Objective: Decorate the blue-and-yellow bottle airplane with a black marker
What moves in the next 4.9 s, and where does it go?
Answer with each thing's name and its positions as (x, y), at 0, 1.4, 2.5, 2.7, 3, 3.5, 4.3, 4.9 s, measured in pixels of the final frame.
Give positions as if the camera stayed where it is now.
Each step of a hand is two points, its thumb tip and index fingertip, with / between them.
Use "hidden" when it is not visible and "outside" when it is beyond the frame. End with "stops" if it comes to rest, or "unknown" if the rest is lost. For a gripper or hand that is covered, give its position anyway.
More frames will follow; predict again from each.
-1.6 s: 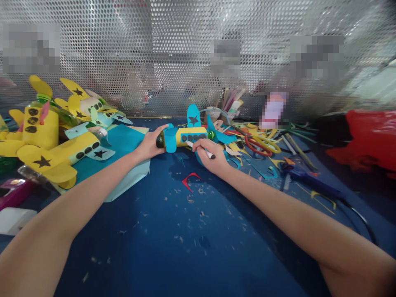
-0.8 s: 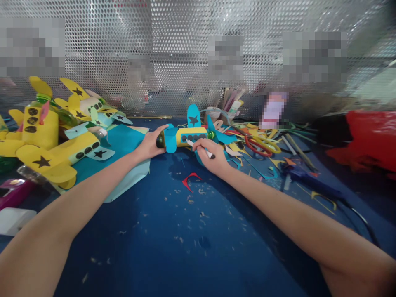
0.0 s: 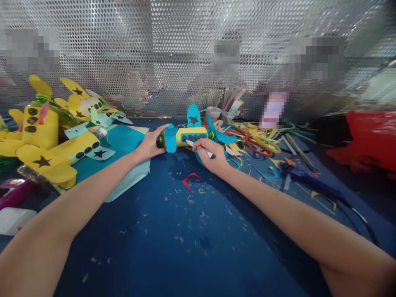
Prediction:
blue-and-yellow bottle airplane: (191, 136) (183, 131) (184, 135) stops
white-barreled black marker: (200, 149) (221, 138) (209, 143) (209, 144) (207, 144) (209, 144) (207, 145) (211, 144)
left hand: (168, 149)/(170, 125) (160, 137)/(168, 128) (193, 171)/(193, 157) (194, 171)/(195, 161) stops
right hand: (198, 146)/(194, 153) (224, 123)/(217, 138) (205, 136)/(207, 144) (203, 138)/(208, 145) (201, 139)/(206, 146) (202, 138)/(206, 145) (201, 141)/(205, 146) (208, 139)/(213, 145)

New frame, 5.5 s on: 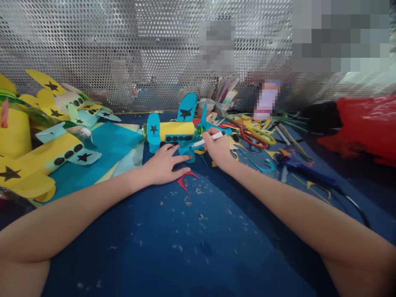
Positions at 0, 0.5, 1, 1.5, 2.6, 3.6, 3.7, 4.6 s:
right hand: (204, 134)/(211, 140) (204, 134)/(211, 140) (204, 134)/(211, 140) (204, 135)/(211, 140) (196, 140)/(202, 145) (196, 135)/(202, 142) (196, 135)/(202, 141) (204, 135)/(209, 141)

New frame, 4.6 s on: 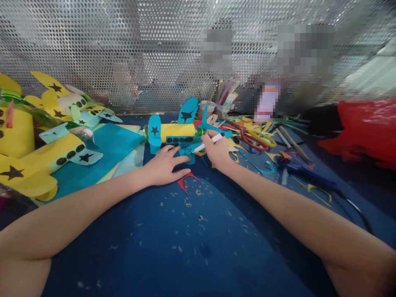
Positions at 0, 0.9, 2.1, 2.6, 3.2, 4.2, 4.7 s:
right hand: (204, 137)/(209, 143) (197, 134)/(201, 142) (196, 135)/(204, 141) stops

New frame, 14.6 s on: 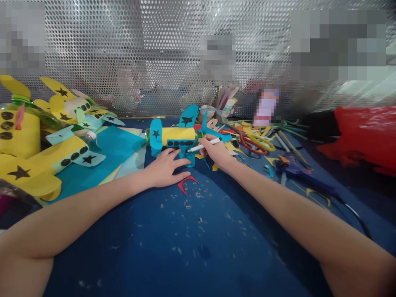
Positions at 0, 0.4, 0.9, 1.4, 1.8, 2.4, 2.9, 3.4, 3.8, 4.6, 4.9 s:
white-barreled black marker: (205, 145) (207, 144) (206, 145) (205, 145) (206, 144) (206, 145) (211, 139) (204, 145) stops
right hand: (197, 139)/(203, 144) (200, 139)/(205, 145) (198, 139)/(204, 145) (200, 139)/(204, 145) (199, 139)/(205, 144) (199, 139)/(204, 145) (208, 129)/(211, 138) (199, 139)/(205, 145) stops

